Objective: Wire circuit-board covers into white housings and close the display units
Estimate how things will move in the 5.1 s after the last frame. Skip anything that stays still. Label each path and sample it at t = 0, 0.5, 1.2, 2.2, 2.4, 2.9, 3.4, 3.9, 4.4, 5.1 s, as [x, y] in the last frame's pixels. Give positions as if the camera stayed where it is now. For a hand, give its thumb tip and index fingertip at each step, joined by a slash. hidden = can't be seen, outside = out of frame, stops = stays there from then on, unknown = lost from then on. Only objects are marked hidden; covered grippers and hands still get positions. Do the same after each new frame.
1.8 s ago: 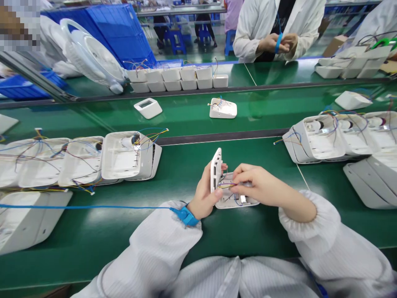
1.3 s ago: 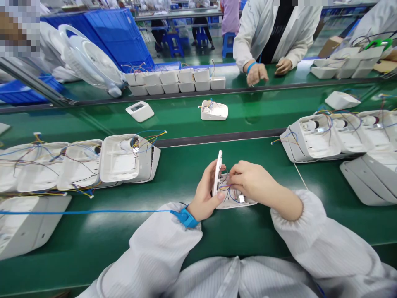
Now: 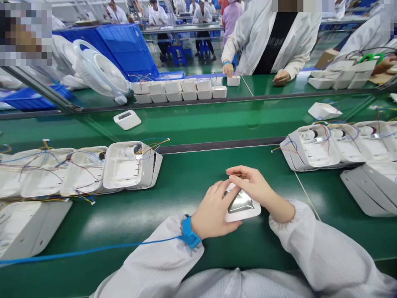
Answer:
white display cover with circuit board: [242, 203] [236, 205] [226, 207] [221, 200] [222, 202] [217, 194] [215, 196] [208, 207] [203, 199] [196, 203]
white wired housing: hidden hidden [227, 189] [219, 183] [220, 183] [213, 178] [211, 181] [207, 189] [199, 183] [196, 192]
left hand: [238, 223]/[241, 185] [240, 214]/[236, 183] [226, 193]/[226, 189] [218, 185]/[221, 182] [218, 187]/[221, 182] [212, 181]/[215, 179] [215, 185]/[216, 178] [223, 195]/[227, 186] [213, 184]/[216, 175] [226, 192]/[209, 164]
right hand: [230, 178]/[226, 173] [232, 176]/[231, 177] [233, 178]/[233, 171] [234, 174]/[232, 164] [234, 175]/[232, 170] [232, 173]/[231, 171] [233, 176]/[230, 167] [236, 177]/[234, 170] [237, 173]/[232, 160] [225, 193]/[222, 176]

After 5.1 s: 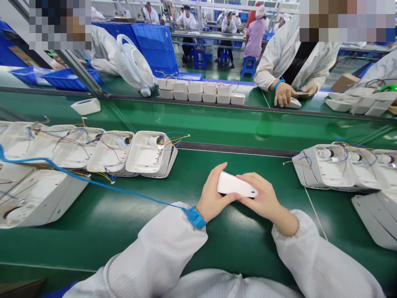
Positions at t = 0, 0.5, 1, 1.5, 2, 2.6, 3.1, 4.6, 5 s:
white display cover with circuit board: [237, 194] [237, 196] [239, 194] [254, 165] [242, 125] stops
white wired housing: [236, 184] [237, 187] [239, 185] [254, 167] [242, 127] stops
left hand: [240, 194]/[227, 165] [244, 200]/[231, 176] [243, 197]/[231, 176] [237, 191]/[232, 170] [241, 200]/[245, 195] [236, 203]/[223, 218] [236, 224]/[221, 234] [241, 230]/[223, 237] [245, 235]/[232, 247]
right hand: [238, 195]/[238, 178] [240, 194]/[238, 179] [240, 191]/[237, 179] [261, 164]/[260, 167] unknown

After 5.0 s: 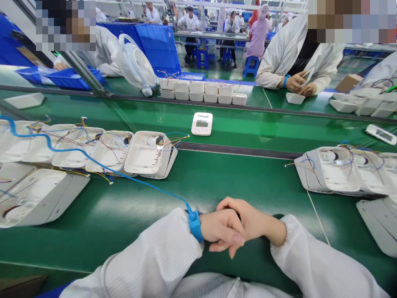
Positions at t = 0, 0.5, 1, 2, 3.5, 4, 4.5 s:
left hand: [243, 242]/[230, 253] [241, 239]/[227, 247] [239, 235]/[223, 242] [243, 254]/[229, 252] [242, 238]/[235, 250] [236, 213]/[233, 231] [242, 247]/[238, 262]
right hand: [229, 258]/[219, 215] [229, 262]/[215, 212] [226, 257]/[217, 211] [226, 256]/[212, 211] [231, 261]/[212, 205] [222, 227]/[223, 204] [229, 257]/[211, 216]

